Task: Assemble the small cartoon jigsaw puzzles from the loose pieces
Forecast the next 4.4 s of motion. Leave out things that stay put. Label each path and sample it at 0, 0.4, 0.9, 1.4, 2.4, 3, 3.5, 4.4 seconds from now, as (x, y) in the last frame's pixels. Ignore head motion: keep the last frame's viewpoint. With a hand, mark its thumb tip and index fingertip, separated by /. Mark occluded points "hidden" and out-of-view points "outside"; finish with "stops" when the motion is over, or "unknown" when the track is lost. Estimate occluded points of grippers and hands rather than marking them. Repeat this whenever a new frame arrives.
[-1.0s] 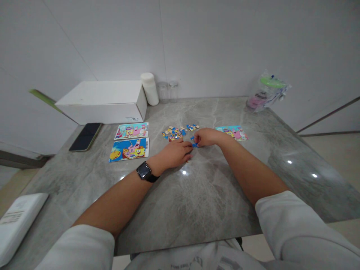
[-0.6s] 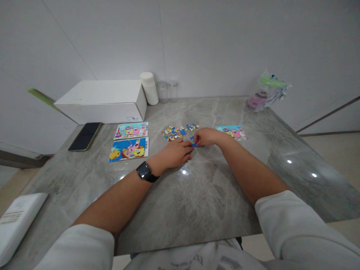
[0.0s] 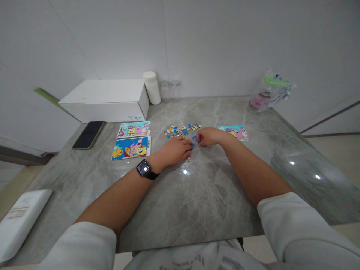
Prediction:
left hand: (191, 152)/(194, 150) (182, 143)/(185, 140) (185, 145)/(187, 146) (186, 147)/(187, 146) (149, 106)/(144, 122) (146, 110)/(143, 124) (151, 113)/(149, 125) (160, 119)/(159, 131)
right hand: (201, 146)/(199, 144) (201, 146)/(198, 143) (201, 146)/(198, 143) (201, 145)/(198, 144) (199, 119)/(200, 122) (198, 122)/(198, 125) (203, 123)/(200, 120) (197, 129)/(192, 127)

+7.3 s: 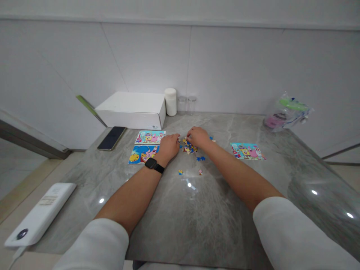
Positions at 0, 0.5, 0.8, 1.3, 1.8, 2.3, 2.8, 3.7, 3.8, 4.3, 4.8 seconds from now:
blue patterned puzzle piece: hidden (187, 135) (185, 138) (183, 138) (185, 140) (188, 151) (192, 161) stops
left hand: (177, 141)/(180, 136) (181, 139)/(181, 135) (183, 139)/(183, 140) (180, 137)/(180, 140) (183, 140)/(183, 144) (178, 136)/(179, 141) (176, 140)/(179, 138) (174, 139)/(173, 140) (174, 137)/(174, 140) (180, 137)/(182, 137) (182, 138)/(182, 140)
right hand: (187, 139)/(188, 137) (189, 135)/(189, 136) (187, 138)/(186, 140) (188, 134)/(186, 137) (187, 139)/(187, 141) (191, 157)/(190, 159) (193, 159)/(193, 159) (188, 141)/(189, 142) stops

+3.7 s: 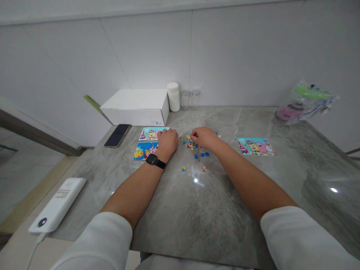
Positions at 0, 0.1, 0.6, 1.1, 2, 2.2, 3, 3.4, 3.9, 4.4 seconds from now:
yellow puzzle piece: (188, 137) (188, 137) (186, 136) (188, 135) (187, 135) (189, 135) (185, 149) (183, 164) stops
left hand: (177, 135)/(177, 136) (177, 134)/(178, 136) (183, 133)/(185, 133) (185, 134)/(185, 136) (187, 133)/(186, 136) (188, 132)/(186, 135) (174, 161)/(173, 162) (181, 169)/(179, 168) stops
right hand: (191, 137)/(193, 138) (191, 136)/(191, 137) (188, 135)/(188, 137) (190, 135)/(190, 137) (187, 134)/(190, 136) (188, 133)/(191, 135) (186, 147)/(186, 148) (185, 161)/(185, 163) (184, 161)/(184, 161) (184, 160)/(186, 159)

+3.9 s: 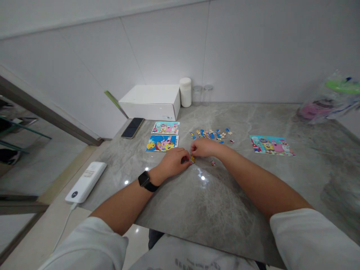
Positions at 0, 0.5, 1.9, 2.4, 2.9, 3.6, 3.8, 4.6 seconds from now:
left hand: (191, 163)/(188, 161) (191, 163)/(190, 160) (191, 164)/(192, 155) (191, 164)/(193, 157) (190, 163)/(193, 157) (199, 140)/(200, 137) (200, 141)/(201, 139) (188, 136)/(189, 135)
right hand: (193, 155)/(193, 155) (193, 154)/(195, 153) (203, 131)/(204, 132) (206, 128)/(206, 129) (211, 123)/(211, 124) (213, 134)/(210, 132) (208, 140)/(205, 137) (201, 144)/(203, 141)

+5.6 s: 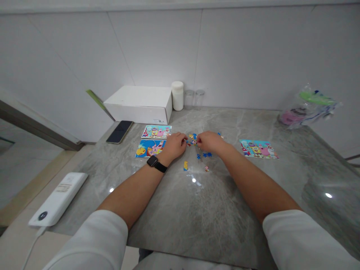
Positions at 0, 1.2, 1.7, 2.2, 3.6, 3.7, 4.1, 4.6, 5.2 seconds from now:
left hand: (185, 141)/(187, 140) (186, 133)/(187, 139) (186, 132)/(185, 137) (187, 134)/(186, 137) (189, 136)/(187, 141) (189, 135)/(187, 141) (189, 135)/(187, 141) (190, 138)/(187, 143) (192, 140)/(190, 146)
right hand: (198, 143)/(198, 144) (192, 134)/(190, 135) (191, 133)/(190, 135) (190, 136)/(190, 139) (191, 137)/(193, 142) (191, 138)/(193, 142) (191, 138)/(193, 142) (190, 139)/(193, 143) (192, 143)/(196, 147)

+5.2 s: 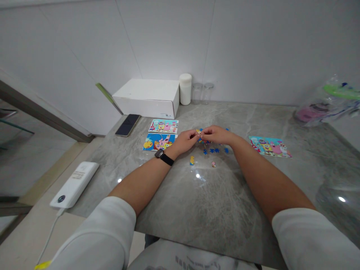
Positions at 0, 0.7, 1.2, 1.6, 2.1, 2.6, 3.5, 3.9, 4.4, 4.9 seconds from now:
blue puzzle piece with pale back: (200, 133) (210, 143) (218, 155) (214, 159) (214, 158) (212, 159) (214, 160) (210, 162) (205, 164) (205, 165)
left hand: (199, 135)/(197, 141) (204, 131)/(203, 139) (221, 155)/(215, 154) (212, 163)/(210, 161) (212, 161)/(210, 160) (213, 160)/(208, 162) (213, 164)/(211, 164) (194, 145)/(197, 143) (196, 151)/(197, 148) (189, 148)/(189, 149)
right hand: (199, 138)/(203, 142) (209, 145)/(213, 149) (220, 156)/(220, 158) (214, 161)/(215, 163) (212, 162)/(214, 165) (216, 164)/(213, 155) (216, 163)/(213, 158) (212, 164)/(209, 160) (206, 167)/(205, 162) (206, 167)/(204, 163)

